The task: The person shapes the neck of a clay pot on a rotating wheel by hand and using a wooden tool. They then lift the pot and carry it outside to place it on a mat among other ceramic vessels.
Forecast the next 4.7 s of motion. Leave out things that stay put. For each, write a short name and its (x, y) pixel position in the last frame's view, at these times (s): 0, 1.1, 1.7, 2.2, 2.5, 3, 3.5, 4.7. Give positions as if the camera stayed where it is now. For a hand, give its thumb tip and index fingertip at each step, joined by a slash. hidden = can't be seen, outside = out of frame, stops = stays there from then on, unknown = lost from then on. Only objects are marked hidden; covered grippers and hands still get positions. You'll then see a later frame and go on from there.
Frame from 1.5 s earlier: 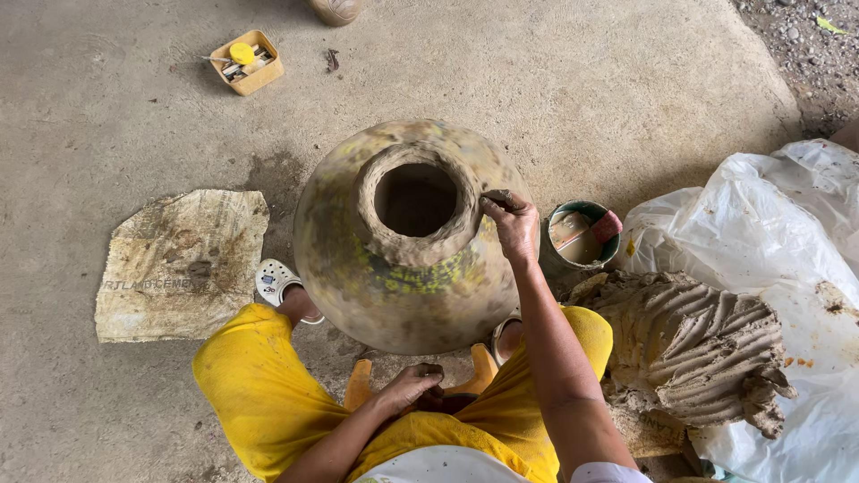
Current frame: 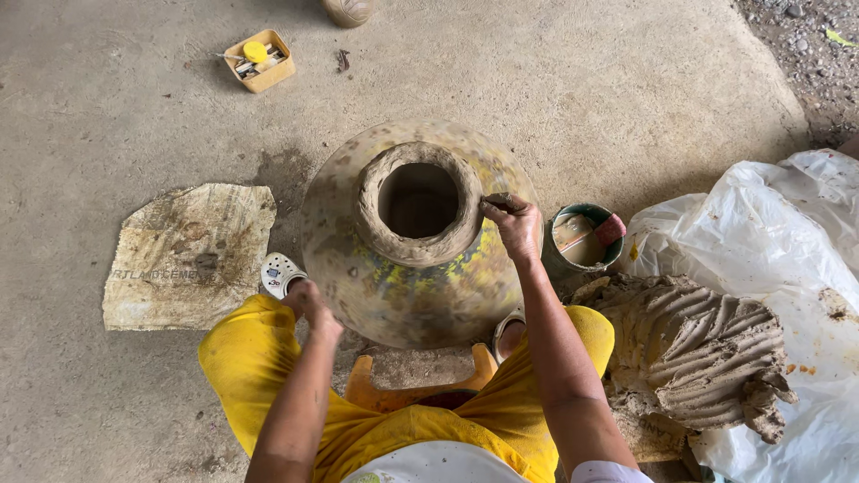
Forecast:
left hand: (306, 279)/(307, 289) (332, 301)/(332, 312) (447, 355)/(448, 361) (448, 367)/(444, 358) (425, 324)/(429, 315) (290, 218)/(283, 198) (294, 211)/(280, 190) (440, 373)/(443, 365)
right hand: (484, 206)/(486, 200) (491, 208)/(493, 201) (489, 212)/(488, 206) (754, 283)/(768, 267) (730, 332)/(769, 334) (583, 245)/(584, 237) (569, 249)/(574, 249) (417, 167)/(419, 118)

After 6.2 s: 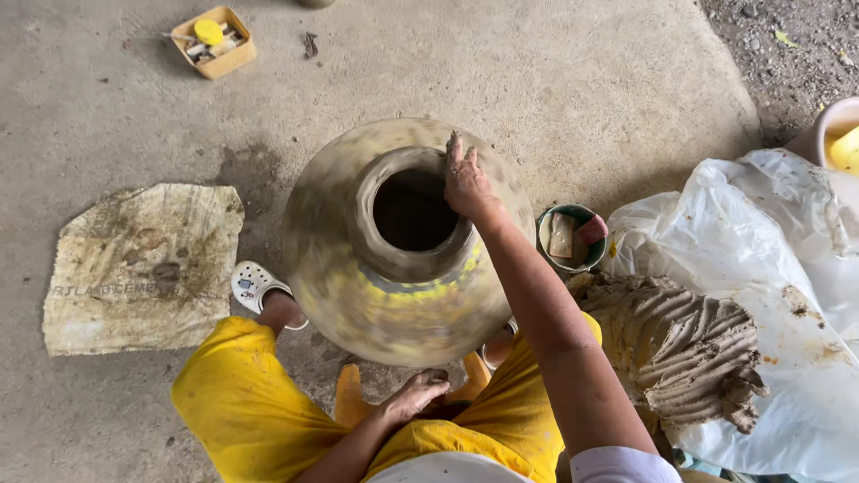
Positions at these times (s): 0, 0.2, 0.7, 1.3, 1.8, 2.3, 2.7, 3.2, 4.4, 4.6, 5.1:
round paint-speckled pottery wheel: (408, 294) (408, 294) (408, 294) (413, 292) (412, 292) (412, 292) (412, 291) (416, 292) (418, 292) (418, 290) (414, 274)
left hand: (452, 380)/(456, 373) (449, 384)/(448, 374) (436, 380)/(435, 378) (358, 318)/(369, 338) (455, 383)/(454, 372) (451, 389)/(448, 382) (342, 257)/(341, 246) (427, 348)/(434, 350) (298, 212)/(303, 215) (307, 260)/(292, 266) (455, 379)/(454, 371)
right hand: (454, 184)/(460, 137) (455, 186)/(462, 139) (461, 181)/(465, 141) (461, 173)/(463, 132) (461, 191)/(468, 138) (459, 182)/(466, 126) (460, 179)/(467, 125) (462, 185)/(470, 135) (462, 181)/(475, 134) (461, 188)/(478, 141) (450, 215)/(495, 167)

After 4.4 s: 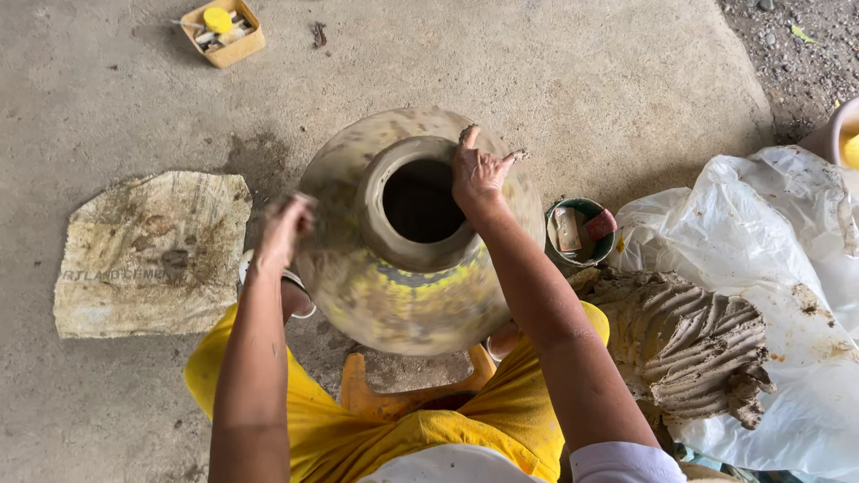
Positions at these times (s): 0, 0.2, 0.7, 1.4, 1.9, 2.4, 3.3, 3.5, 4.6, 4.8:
round paint-speckled pottery wheel: (419, 283) (419, 281) (413, 264) stops
long red wooden shaping tool: (600, 225) (600, 225) (600, 225) (600, 225) (600, 225) (600, 225) (600, 225) (592, 226) (582, 222) hidden
left hand: (303, 198)/(308, 202) (310, 247)/(294, 253) (455, 369)/(454, 361) (405, 359)/(413, 336) (204, 298)/(243, 274) (193, 280)/(224, 264) (191, 277)/(227, 252) (196, 271)/(185, 264) (201, 282)/(210, 264) (202, 286)/(202, 268)
right hand: (467, 171)/(481, 124) (467, 178)/(484, 131) (455, 204)/(501, 158) (459, 199)/(513, 176) (611, 236)/(610, 237) (548, 244)/(544, 248) (605, 233)/(625, 236) (610, 212)/(621, 210) (607, 203)/(601, 198) (544, 237)/(539, 239)

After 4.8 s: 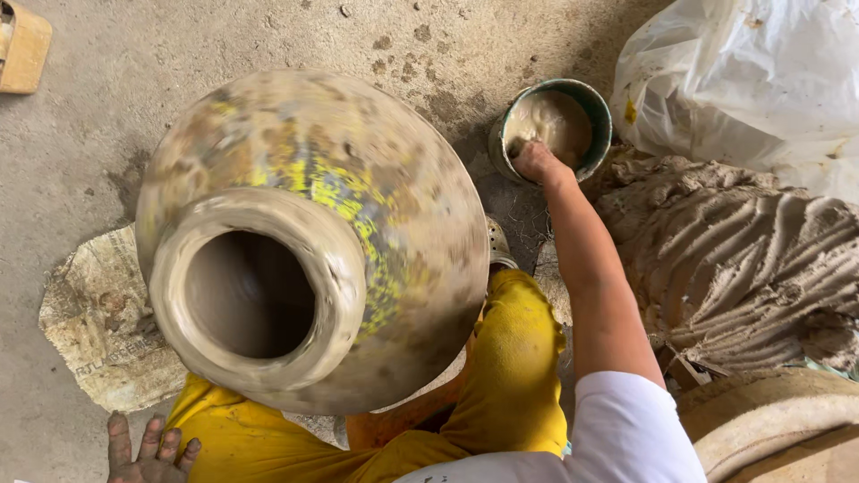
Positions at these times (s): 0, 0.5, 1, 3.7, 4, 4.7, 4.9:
round paint-speckled pottery wheel: (372, 235) (372, 235) (372, 235) (364, 297) (367, 303) (357, 321) (376, 310)
long red wooden shaping tool: hidden hidden hidden hidden hidden (272, 252) (279, 201)
muddy sponge: (539, 135) (537, 124) (527, 138) (539, 156) stops
left hand: (107, 463)/(115, 419) (104, 449)/(115, 427) outside/(116, 413) (178, 306)/(140, 290) (282, 363)/(238, 378) (251, 344)/(189, 362) (223, 302)/(172, 301)
right hand: (517, 144)/(513, 147) (534, 114)/(533, 112) (538, 115)/(536, 119) unknown

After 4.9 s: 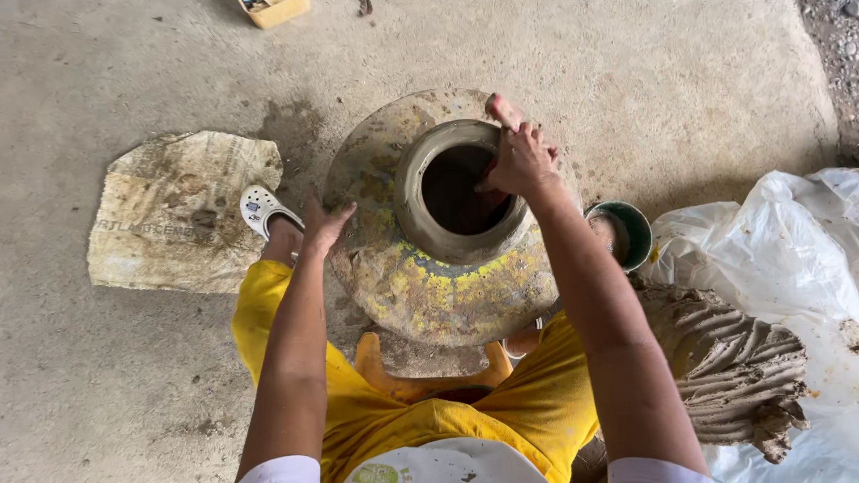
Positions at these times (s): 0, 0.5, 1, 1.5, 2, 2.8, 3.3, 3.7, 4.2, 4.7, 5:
round paint-speckled pottery wheel: (452, 276) (449, 276) (446, 280) (443, 282) (445, 280) (443, 286) stops
long red wooden shaping tool: (502, 145) (512, 140) (515, 143) (514, 147) (516, 149) (510, 154) (511, 152) (503, 158) (499, 161) (504, 164) (508, 168)
left hand: (356, 205)/(307, 187) (370, 267)/(322, 273) (350, 251)/(311, 259) (332, 216)/(308, 228) (328, 209)/(315, 206) (469, 375)/(473, 364) (455, 378)/(458, 373) (337, 187)/(322, 178) (401, 310)/(379, 305) (369, 288)/(336, 290) (325, 192)/(283, 187)
right hand: (480, 185)/(511, 124) (499, 164)/(515, 146) (511, 165)/(519, 152) (496, 171)/(520, 154) (505, 168)/(519, 155) (514, 166)/(516, 153) (509, 171)/(520, 156) (511, 166)/(519, 151) (515, 165)/(518, 151) (519, 168)/(524, 157) (517, 170)/(525, 159)

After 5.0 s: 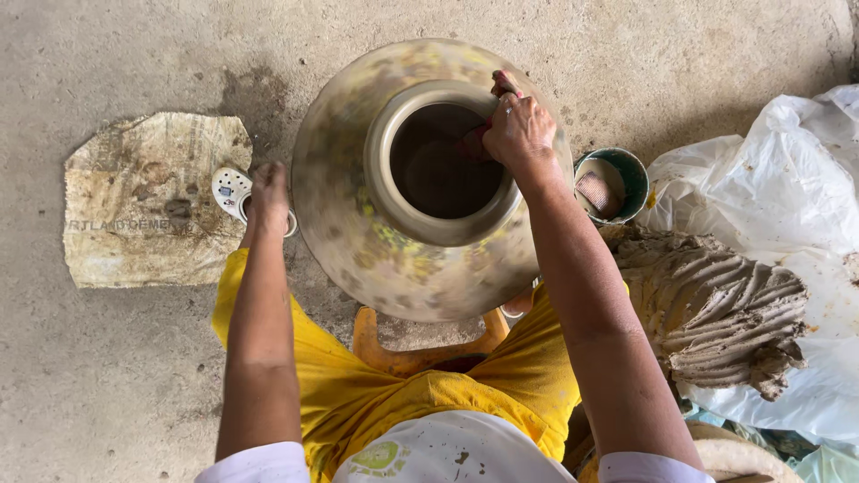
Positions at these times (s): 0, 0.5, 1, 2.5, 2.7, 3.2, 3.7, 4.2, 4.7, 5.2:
left hand: (292, 169)/(248, 168) (449, 343)/(448, 332) (450, 346)/(447, 329) (299, 211)/(283, 214) (358, 277)/(339, 279) (330, 248)/(302, 260) (324, 233)/(312, 240) (444, 344)/(447, 340) (292, 190)/(260, 198) (459, 346)/(460, 330)
right hand: (497, 127)/(506, 113) (491, 122)/(498, 110) (493, 127)/(502, 112) (495, 127)/(501, 114) (491, 130)/(505, 113) (466, 146)/(502, 84) (497, 128)/(504, 94) (505, 131)/(506, 100) (498, 122)/(509, 109) (496, 118)/(504, 105)

